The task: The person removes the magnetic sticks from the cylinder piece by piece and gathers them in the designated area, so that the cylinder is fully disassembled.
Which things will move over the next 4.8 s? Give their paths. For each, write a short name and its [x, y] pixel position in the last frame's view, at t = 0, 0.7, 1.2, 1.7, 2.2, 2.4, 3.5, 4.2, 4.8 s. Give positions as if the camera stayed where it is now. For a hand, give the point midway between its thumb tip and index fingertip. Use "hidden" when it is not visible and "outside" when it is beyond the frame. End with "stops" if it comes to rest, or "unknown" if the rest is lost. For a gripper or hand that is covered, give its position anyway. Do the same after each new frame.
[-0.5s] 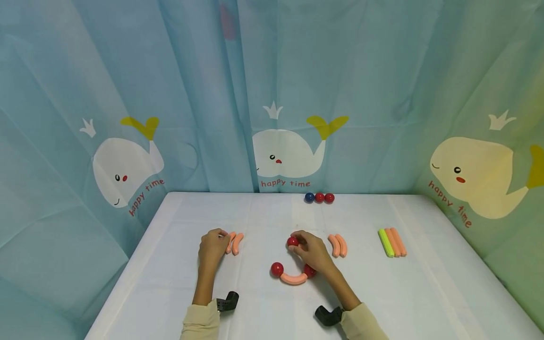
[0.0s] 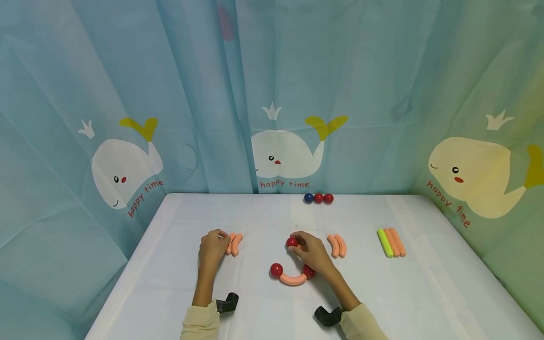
red magnetic ball: [292, 244] [292, 244] [292, 244] [290, 246] [284, 251] [284, 251] [277, 246] [278, 246] [281, 228]
red magnetic ball: [276, 270] [276, 270] [276, 270] [279, 275] [287, 285] stops
curved peach magnetic stick: [293, 281] [293, 281] [293, 281] [297, 282] [306, 285] stops
left hand: [240, 237] [240, 232] [270, 232] [288, 248] [295, 250] [296, 250] [290, 247] [290, 246] [294, 228]
right hand: [300, 243] [303, 243] [313, 250] [311, 249] [306, 251] stops

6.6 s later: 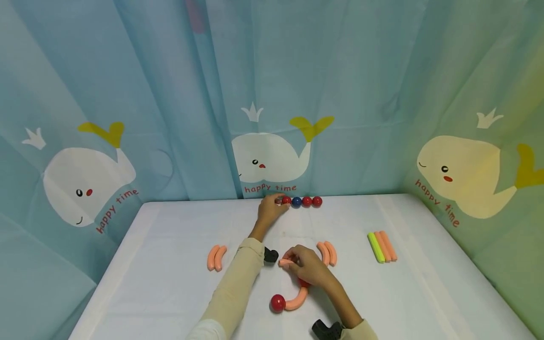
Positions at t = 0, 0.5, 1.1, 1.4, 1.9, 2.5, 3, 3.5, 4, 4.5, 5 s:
red magnetic ball: [303, 283] [303, 283] [303, 283] [303, 283] [303, 283] [302, 278] [294, 267] [285, 258] stops
red magnetic ball: [278, 303] [278, 303] [278, 303] [278, 303] [278, 303] [277, 303] [281, 300] [290, 294] [294, 291] stops
curved peach magnetic stick: [289, 265] [289, 265] [289, 265] [288, 264] [289, 265] [291, 266] [279, 260] [271, 259] stops
curved peach magnetic stick: [298, 301] [298, 301] [298, 301] [298, 301] [298, 301] [298, 301] [297, 289] [296, 280] stops
left hand: [297, 200] [297, 201] [296, 201] [291, 203] [290, 226] [282, 250] [277, 253] [278, 256] stops
right hand: [294, 263] [294, 263] [294, 263] [295, 263] [297, 266] [310, 279] [303, 268] [295, 256] stops

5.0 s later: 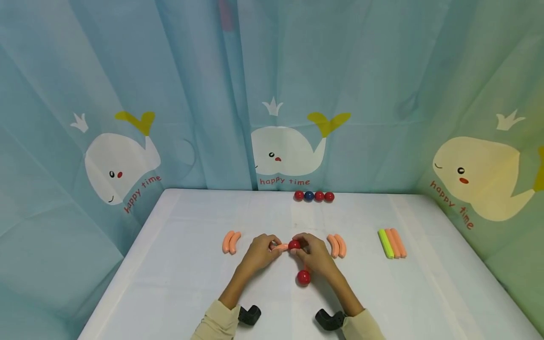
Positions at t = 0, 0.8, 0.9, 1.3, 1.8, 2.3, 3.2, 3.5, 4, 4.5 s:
curved peach magnetic stick: [280, 247] [279, 248] [279, 248] [274, 242] [230, 226] [216, 236] [219, 241] stops
left hand: [292, 248] [291, 249] [290, 249] [285, 242] [242, 227] [226, 235] [229, 233] [231, 234] [232, 233] [235, 228]

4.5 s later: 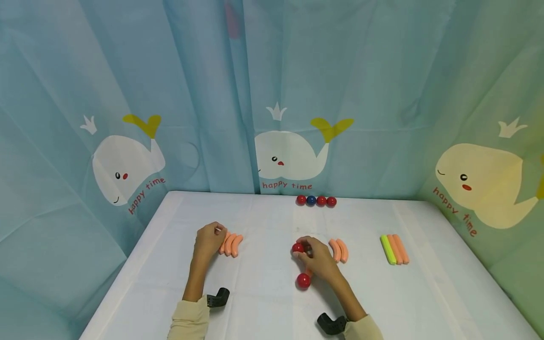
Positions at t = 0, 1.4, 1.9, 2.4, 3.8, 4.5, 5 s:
red magnetic ball: [298, 249] [298, 251] [292, 253] [286, 256] [280, 249] [282, 245] [286, 220]
curved peach magnetic stick: [309, 271] [307, 266] [304, 264] [301, 264] [299, 262] stops
left hand: [237, 230] [295, 255] [298, 255] [300, 256] [293, 249] [294, 246] [299, 223]
right hand: [306, 248] [314, 259] [309, 259] stops

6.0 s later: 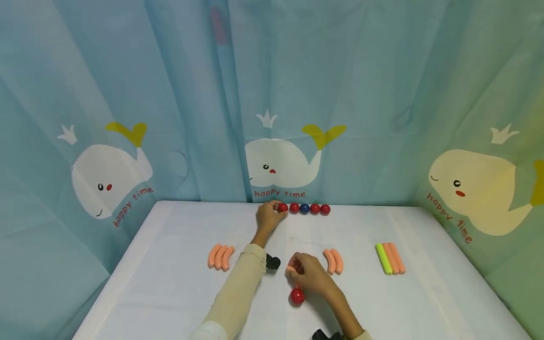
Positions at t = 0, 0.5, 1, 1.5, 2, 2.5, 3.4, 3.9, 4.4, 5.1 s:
red magnetic ball: [297, 297] [297, 296] [297, 297] [297, 297] [297, 297] [297, 297] [295, 294] [289, 283] [279, 264] [277, 266]
curved peach magnetic stick: [292, 271] [292, 271] [292, 271] [292, 271] [292, 272] [292, 272] [292, 267] [297, 267] [295, 256] [294, 265]
left hand: [294, 209] [296, 208] [295, 208] [296, 208] [296, 209] [293, 210] [287, 240] [284, 257] stops
right hand: [299, 270] [299, 271] [299, 271] [299, 272] [300, 272] [298, 272] [300, 266] [305, 256] [310, 254] [306, 268]

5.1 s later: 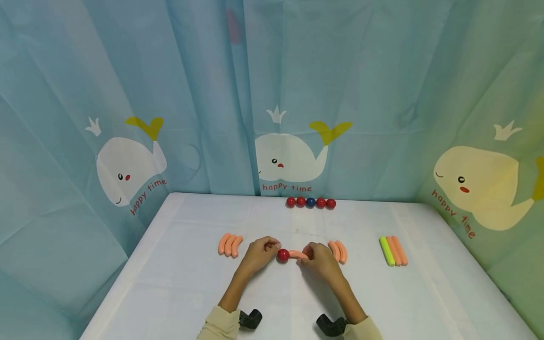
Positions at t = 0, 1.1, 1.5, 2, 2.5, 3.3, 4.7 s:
red magnetic ball: [283, 255] [284, 252] [284, 251] [285, 251] [282, 250] [281, 235] [281, 200]
left hand: [291, 246] [296, 252] [297, 252] [297, 252] [295, 251] [294, 235] [292, 200]

